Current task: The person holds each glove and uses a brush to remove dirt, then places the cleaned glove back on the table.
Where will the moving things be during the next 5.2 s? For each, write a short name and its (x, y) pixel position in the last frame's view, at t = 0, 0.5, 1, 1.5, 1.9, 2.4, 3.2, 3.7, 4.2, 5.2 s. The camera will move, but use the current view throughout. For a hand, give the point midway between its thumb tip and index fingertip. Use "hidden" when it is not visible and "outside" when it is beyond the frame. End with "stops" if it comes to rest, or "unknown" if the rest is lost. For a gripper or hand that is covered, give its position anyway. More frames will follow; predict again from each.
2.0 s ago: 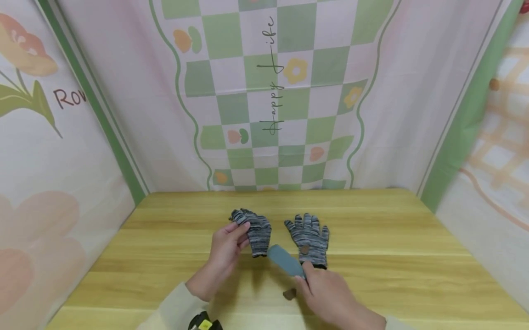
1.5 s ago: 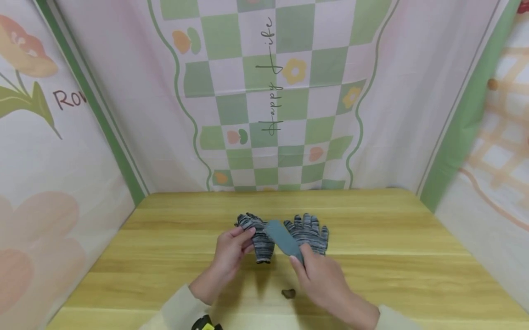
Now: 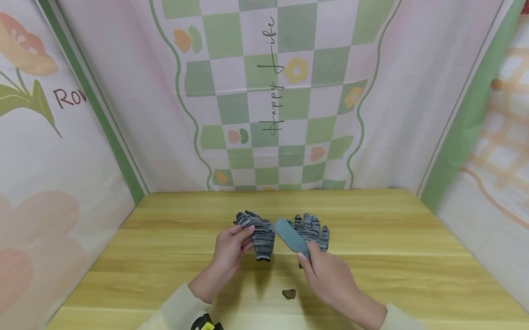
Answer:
gray striped knit glove: (260, 235) (256, 232) (256, 230) (259, 233) (259, 236) (259, 231) (259, 229) (257, 222) (260, 223) (255, 232)
blue-gray handled brush: (297, 243) (283, 249) (291, 260) (298, 241) (285, 244) (283, 253) (295, 267) (304, 269) (306, 271) (306, 273)
left hand: (266, 227) (264, 226) (261, 224) (263, 226) (268, 228) (266, 226) (263, 222) (262, 214) (264, 215) (253, 226)
right hand: (313, 259) (301, 265) (308, 272) (314, 259) (302, 260) (301, 268) (313, 280) (322, 283) (325, 286) (325, 289)

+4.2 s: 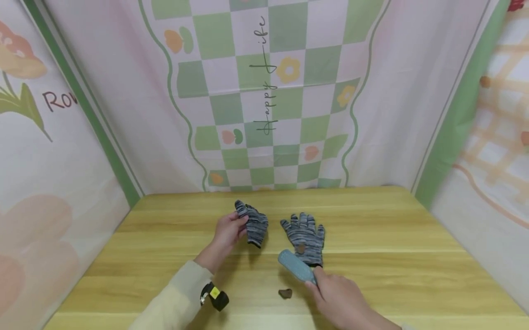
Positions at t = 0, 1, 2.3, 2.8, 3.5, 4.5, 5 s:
gray striped knit glove: (255, 223) (250, 232) (250, 231) (244, 228) stops
blue-gray handled brush: (302, 270) (302, 272) (319, 271) (337, 254) (350, 251) stops
left hand: (259, 215) (249, 227) (256, 227) (285, 229) (302, 237) stops
right hand: (321, 285) (321, 287) (335, 284) (353, 266) (366, 261) stops

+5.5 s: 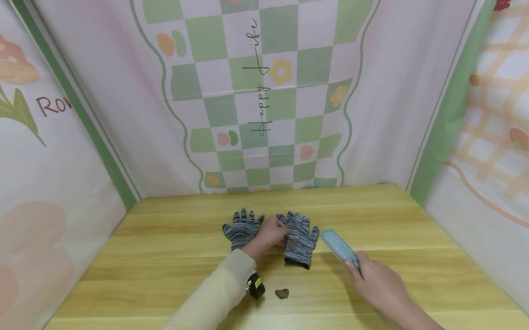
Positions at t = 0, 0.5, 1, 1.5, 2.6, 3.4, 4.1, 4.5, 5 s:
gray striped knit glove: (299, 239) (293, 240) (287, 239) (283, 238) (276, 236) (273, 236) (270, 235) stops
blue-gray handled brush: (344, 251) (336, 249) (327, 247) (320, 244) (301, 247) (291, 251) (290, 251) (290, 252) (301, 250)
small brown dirt clump: (293, 245) (287, 244) (281, 242) (276, 239) (273, 239) hidden hidden hidden (263, 238)
left hand: (297, 233) (295, 230) (280, 225) (281, 225) (275, 228) (276, 231) (273, 232) (272, 232) (269, 231)
right hand: (360, 261) (352, 261) (343, 258) (337, 256) (318, 260) (309, 264) (309, 266) (311, 267) (320, 265)

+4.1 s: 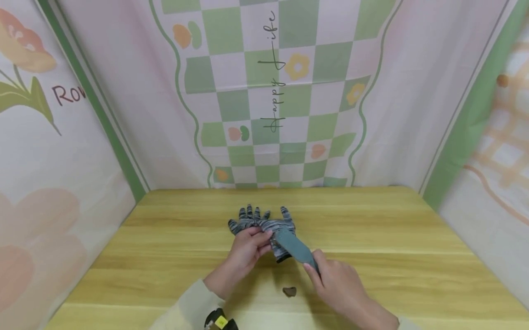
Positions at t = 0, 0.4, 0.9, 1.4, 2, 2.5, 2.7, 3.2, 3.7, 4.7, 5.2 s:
blue-gray handled brush: (300, 251) (300, 252) (311, 251) (298, 251) (294, 254) (300, 256) (312, 254) (296, 252) stops
right hand: (319, 268) (321, 268) (330, 266) (319, 269) (315, 271) (322, 269) (331, 269) (318, 268) stops

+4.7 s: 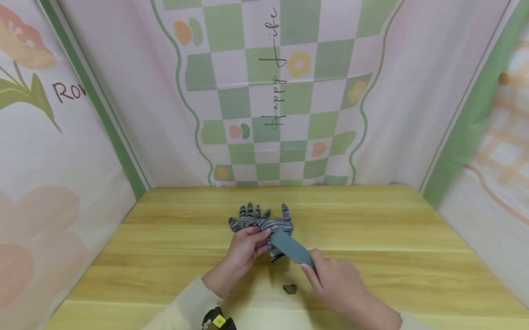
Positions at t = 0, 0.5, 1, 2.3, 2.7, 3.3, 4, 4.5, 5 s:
blue-gray handled brush: (295, 251) (293, 252) (297, 252) (298, 253) (315, 251) (296, 246) (300, 252) (310, 249) (297, 248)
right hand: (317, 266) (315, 267) (320, 267) (318, 267) (336, 265) (318, 263) (321, 266) (332, 265) (319, 264)

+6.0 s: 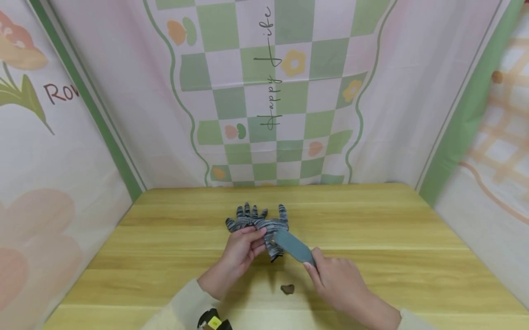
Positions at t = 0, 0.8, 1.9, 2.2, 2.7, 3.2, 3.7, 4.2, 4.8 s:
blue-gray handled brush: (299, 250) (299, 240) (301, 248) (309, 247) (297, 242) (298, 248) (312, 243) (294, 246) (299, 251)
small brown dirt clump: (272, 240) (274, 240) (281, 258) (283, 263) stops
right hand: (319, 265) (321, 259) (322, 264) (331, 263) (319, 260) (321, 264) (333, 260) (317, 263) (321, 267)

